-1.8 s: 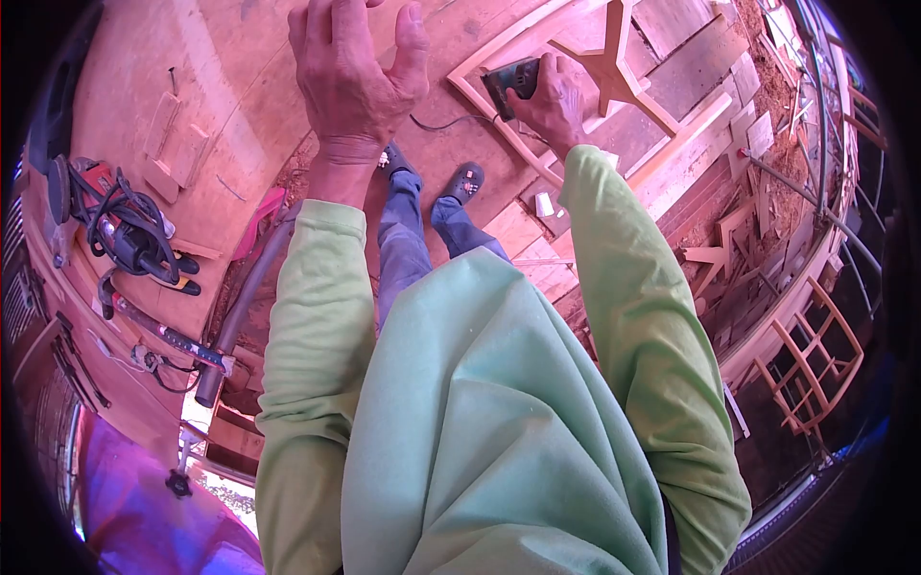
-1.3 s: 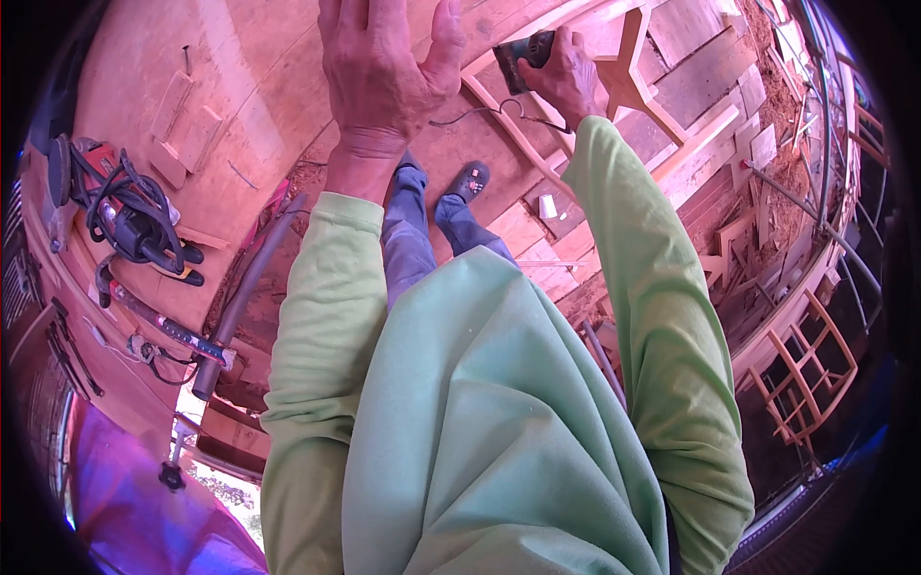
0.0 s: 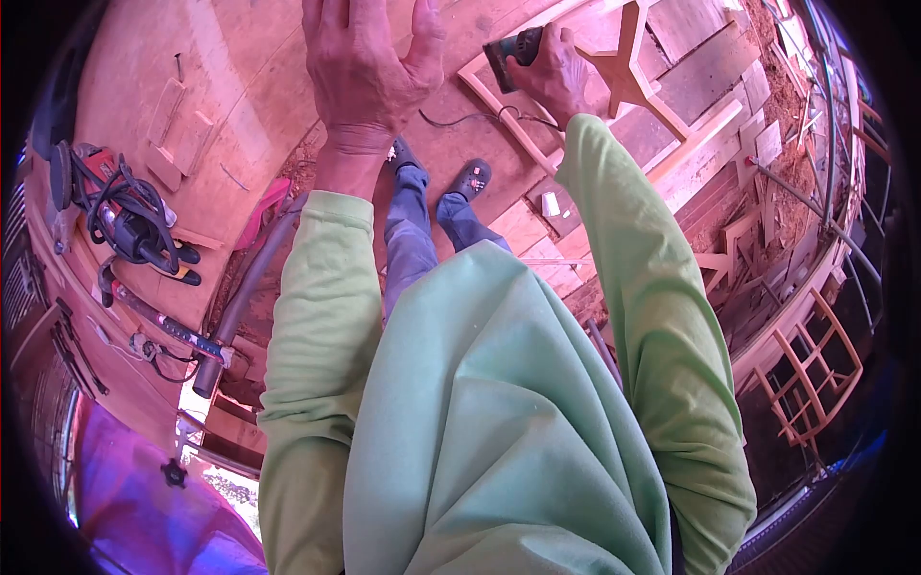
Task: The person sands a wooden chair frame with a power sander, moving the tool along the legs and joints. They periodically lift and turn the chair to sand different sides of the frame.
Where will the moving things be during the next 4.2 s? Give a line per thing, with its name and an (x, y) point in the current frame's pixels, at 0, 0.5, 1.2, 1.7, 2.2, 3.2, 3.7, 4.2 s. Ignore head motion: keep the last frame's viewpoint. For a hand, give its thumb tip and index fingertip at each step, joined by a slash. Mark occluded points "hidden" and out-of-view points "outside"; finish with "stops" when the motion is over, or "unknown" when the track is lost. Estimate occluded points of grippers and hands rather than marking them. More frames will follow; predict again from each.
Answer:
dark green corded power sander: (514, 57) (539, 28) (518, 60) (538, 99) (528, 57) (564, 115) (577, 128) (569, 122)
right hand: (512, 61)/(546, 40) (539, 15)/(566, 12) (515, 60)/(552, 43) (534, 104)/(566, 88) (526, 54)/(564, 41) (562, 124)/(592, 108) (575, 137)/(605, 122) (568, 130)/(599, 115)

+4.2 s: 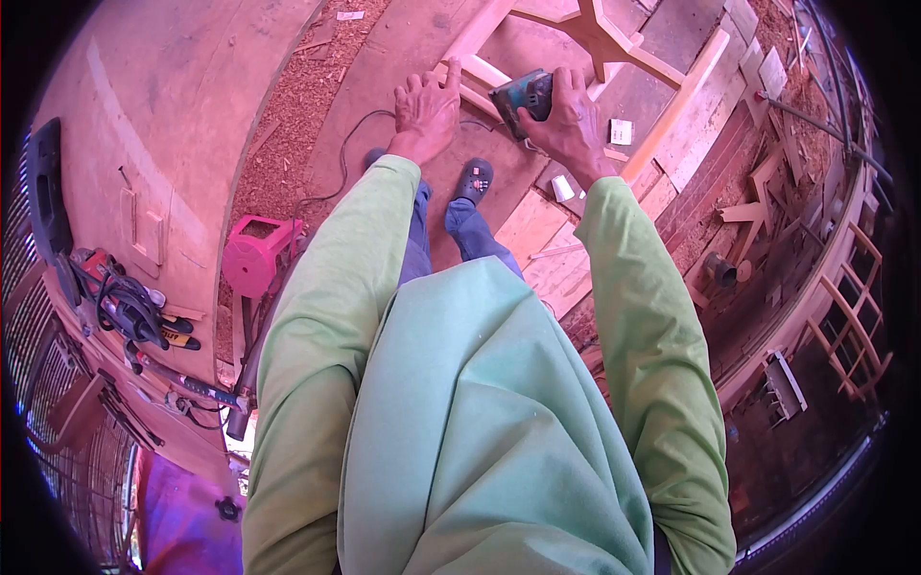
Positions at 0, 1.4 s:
dark green corded power sander: (522, 101) (489, 84)
left hand: (442, 102)/(452, 58) (498, 157)/(465, 100)
right hand: (524, 110)/(553, 83) (488, 101)/(519, 67)

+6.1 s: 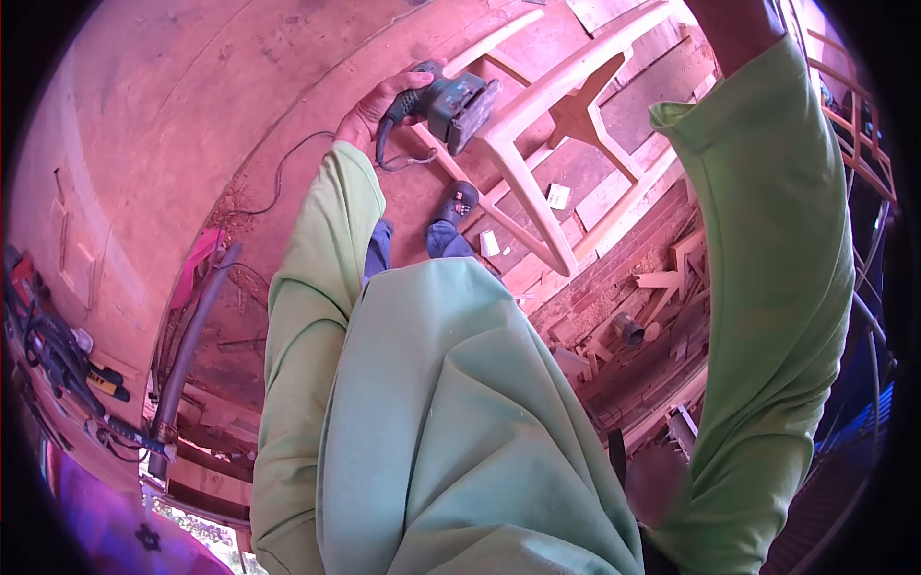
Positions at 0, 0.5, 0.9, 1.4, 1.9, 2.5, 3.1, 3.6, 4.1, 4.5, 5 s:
dark green corded power sander: hidden (435, 159) (434, 153) (430, 134) (491, 138) (425, 154) (459, 183) (437, 144) (455, 117) (439, 208) (442, 170)

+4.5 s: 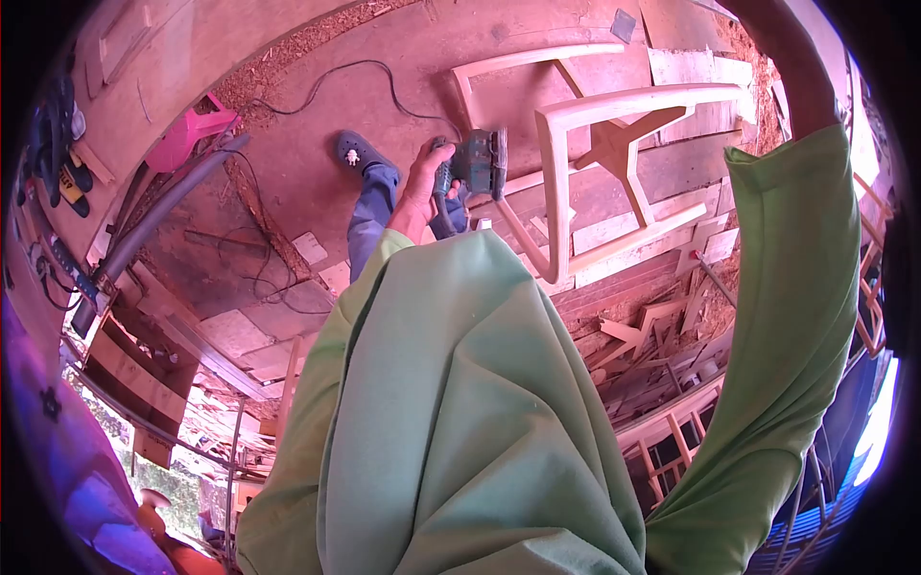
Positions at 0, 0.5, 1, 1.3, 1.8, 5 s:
dark green corded power sander: (473, 164) (490, 132) (503, 98) (524, 96) (568, 115) hidden
left hand: (452, 146)/(448, 138) (470, 109)/(480, 104) (483, 67)/(499, 69) (515, 83)/(510, 50) (574, 138)/(581, 80) unknown

